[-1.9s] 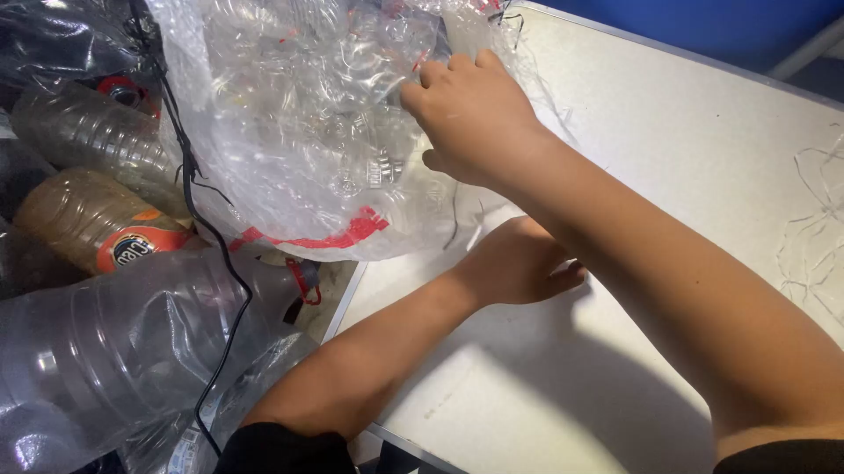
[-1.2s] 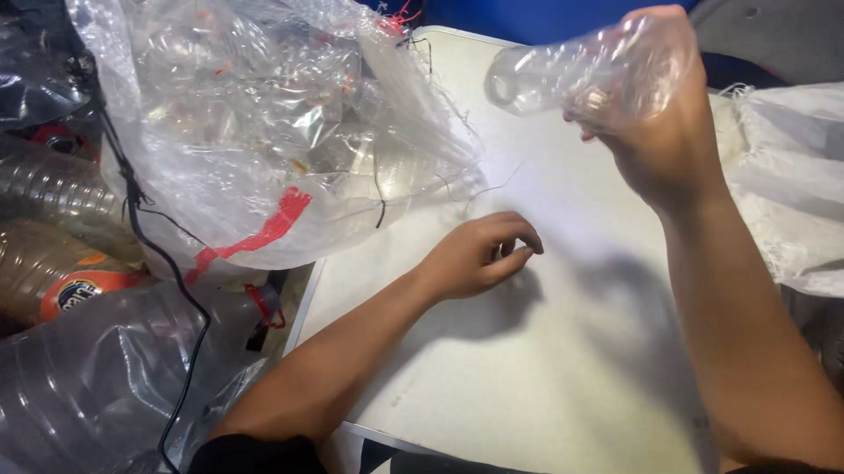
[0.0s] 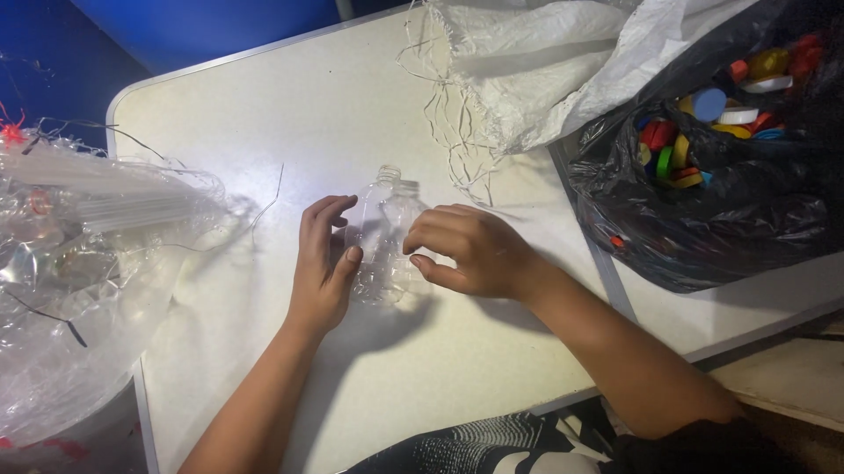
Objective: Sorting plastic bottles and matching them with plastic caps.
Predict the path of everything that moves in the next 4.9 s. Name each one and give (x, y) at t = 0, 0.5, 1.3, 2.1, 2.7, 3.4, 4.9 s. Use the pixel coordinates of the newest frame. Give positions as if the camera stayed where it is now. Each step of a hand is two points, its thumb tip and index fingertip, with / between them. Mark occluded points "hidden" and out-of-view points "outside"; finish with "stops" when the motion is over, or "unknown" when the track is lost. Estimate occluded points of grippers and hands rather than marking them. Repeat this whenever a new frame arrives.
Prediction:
yellow bottle cap: hidden hidden hidden hidden hidden (812, 38) (691, 124)
left hand: (361, 246)/(351, 200) (456, 286)/(469, 259) (741, 272)/(776, 237) (698, 273)/(722, 246) (692, 274)/(713, 248) (688, 272)/(705, 247) (638, 177)/(645, 135)
right hand: (416, 264)/(410, 248) (701, 167)/(696, 147) (784, 63)/(803, 39) (770, 86)/outside (763, 86)/(824, 50) (821, 55)/(823, 36) (698, 152)/(723, 131)

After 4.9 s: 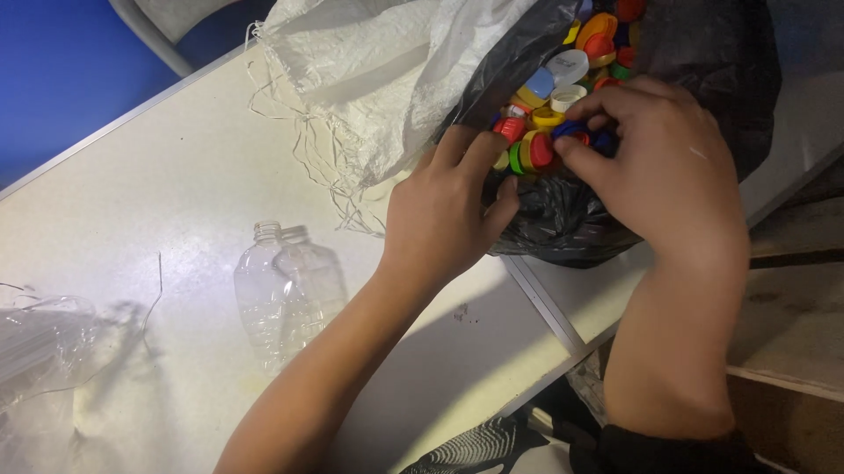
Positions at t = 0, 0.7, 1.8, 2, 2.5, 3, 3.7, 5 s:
clear plastic bottle: (270, 295) (270, 295) (257, 317) (244, 320) (200, 345) (205, 353) (221, 360) (223, 311)
yellow bottle cap: (547, 118) (552, 97) (273, 230) (266, 224) (253, 270) (253, 298) (270, 313) (198, 242)
left hand: (510, 186)/(502, 146) (511, 182)/(499, 152) (277, 308)/(199, 273) (276, 351)/(193, 285) (235, 373)/(184, 314) (224, 386)/(190, 334) (232, 383)/(208, 336) (230, 348)/(166, 304)
right hand: (561, 145)/(577, 118) (568, 98)/(564, 83) (277, 244)/(280, 224) (265, 235)/(269, 221) (258, 278)/(254, 264) (257, 310)/(256, 287) (262, 324)/(286, 307) (249, 329)/(237, 302)

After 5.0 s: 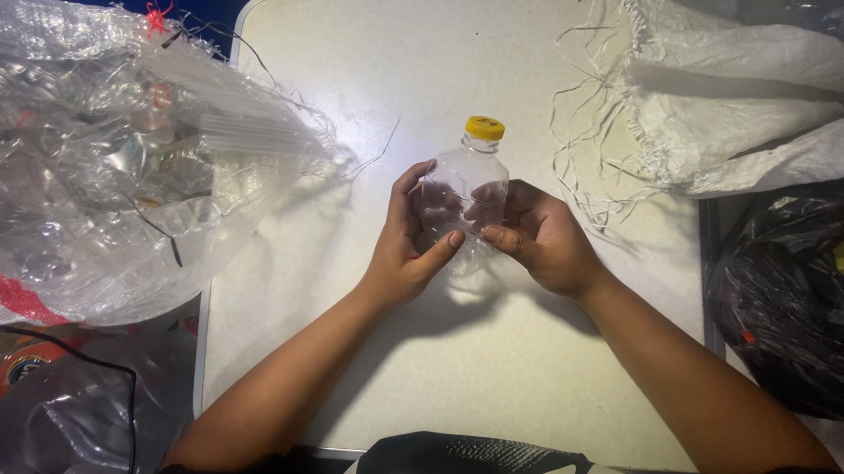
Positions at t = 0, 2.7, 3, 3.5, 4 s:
clear plastic bottle: (467, 200) (841, 43) stops
yellow bottle cap: (484, 128) (795, 45) stops
left hand: (459, 236)/(432, 164) (667, 214)/(699, 177) (458, 211)/(472, 189) (369, 190)/(371, 178) (358, 191)/(361, 183)
right hand: (489, 232)/(479, 200) (839, 17)/outside (567, 157)/(564, 108) (400, 250)/(413, 239) (395, 233)/(404, 225)

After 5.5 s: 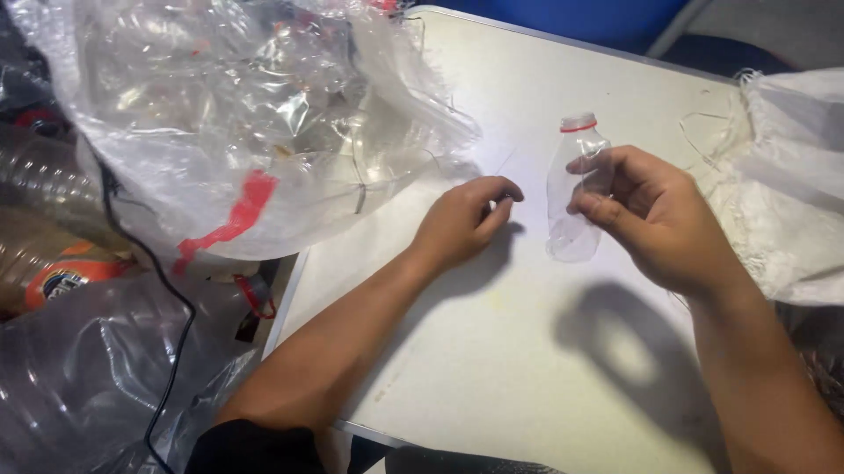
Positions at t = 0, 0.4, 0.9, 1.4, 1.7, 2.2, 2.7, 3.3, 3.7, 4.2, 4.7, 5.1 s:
small clear bottle with red neck ring: (578, 188) (620, 266) (623, 264) (642, 280) (738, 319) outside outside (749, 291) (613, 237) (591, 238) stops
red bottle cap: hidden hidden hidden hidden hidden hidden outside outside (693, 249) (690, 341) (676, 330) (662, 245)
left hand: (512, 206)/(519, 197) (614, 288)/(625, 223) (618, 293)/(652, 229) (619, 297)/(666, 250) (706, 333)/(773, 291) outside outside (715, 314)/(766, 260) (597, 260)/(620, 211) (577, 261)/(594, 214) stops
right hand: (582, 207)/(571, 176) (628, 276)/(614, 255) (627, 294)/(626, 302) (734, 380)/(721, 371) outside outside outside outside (675, 268)/(690, 244) (658, 260)/(656, 255) (664, 338)/(668, 318) (662, 256)/(664, 250)

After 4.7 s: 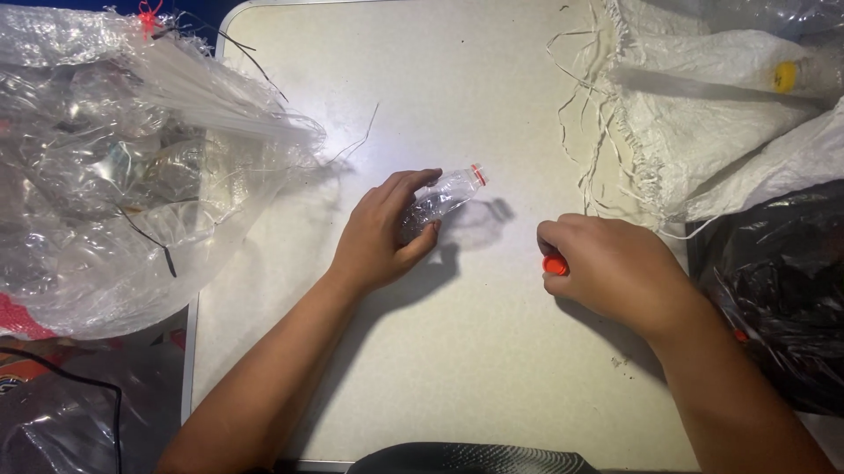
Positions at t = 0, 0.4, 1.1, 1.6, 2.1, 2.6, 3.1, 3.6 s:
small clear bottle with red neck ring: (440, 198) (440, 201) (446, 215) (443, 215) (444, 216) (448, 223) (458, 222) (460, 217)
red bottle cap: (555, 266) (511, 187) (491, 198) (489, 197) (491, 202) (496, 212) (501, 210) (503, 206)
left hand: (437, 228)/(435, 175) (434, 232)/(435, 178) (438, 243)/(445, 192) (440, 239)/(446, 188) (447, 237)/(451, 189) (452, 245)/(458, 197) (459, 245)/(466, 190) (459, 239)/(465, 184)
right hand: (548, 277)/(551, 254) (518, 197)/(521, 189) (500, 217)/(488, 184) (497, 216)/(489, 191) (500, 219)/(490, 190) (495, 222)/(500, 219) (499, 211)/(506, 223) (504, 197)/(505, 220)

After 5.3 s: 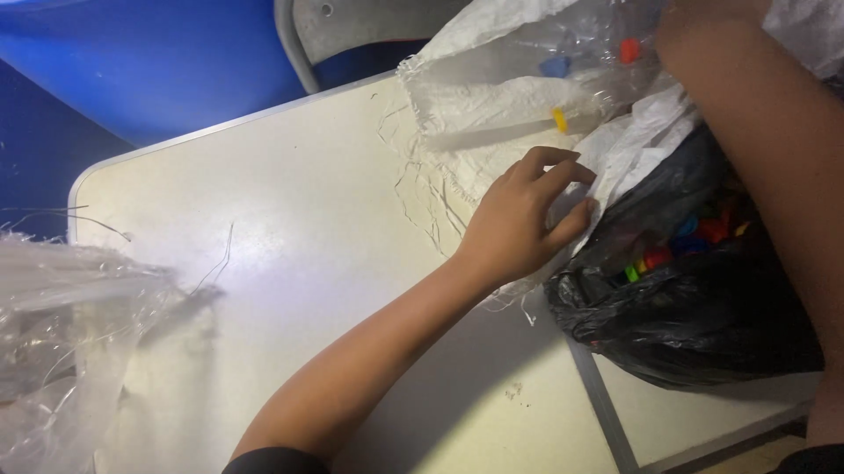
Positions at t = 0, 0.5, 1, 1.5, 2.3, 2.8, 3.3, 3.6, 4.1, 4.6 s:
small clear bottle with red neck ring: (657, 45) hidden hidden hidden hidden (548, 86) hidden hidden hidden hidden
red bottle cap: (629, 50) hidden hidden hidden hidden (600, 60) stops
small clear bottle with red neck ring: hidden hidden hidden outside outside (321, 328) (335, 350) (335, 351) (343, 343) (346, 348)
left hand: (589, 210)/(586, 180) (414, 323)/(423, 303) (276, 345)/(279, 328) (288, 345)/(284, 321) (259, 341)/(269, 317) (296, 337)/(299, 313) (331, 340)/(334, 325) (335, 343)/(339, 327) (344, 338)/(343, 319) (346, 343)/(343, 330)
right hand: (677, 37)/(674, 22) (520, 109)/(493, 73) (133, 358)/(125, 349) (0, 409)/outside (14, 351)/outside (341, 333)/(345, 318) (341, 355)/(351, 343) (400, 383)/(409, 353) (823, 152)/(808, 134) (762, 147)/(791, 131)

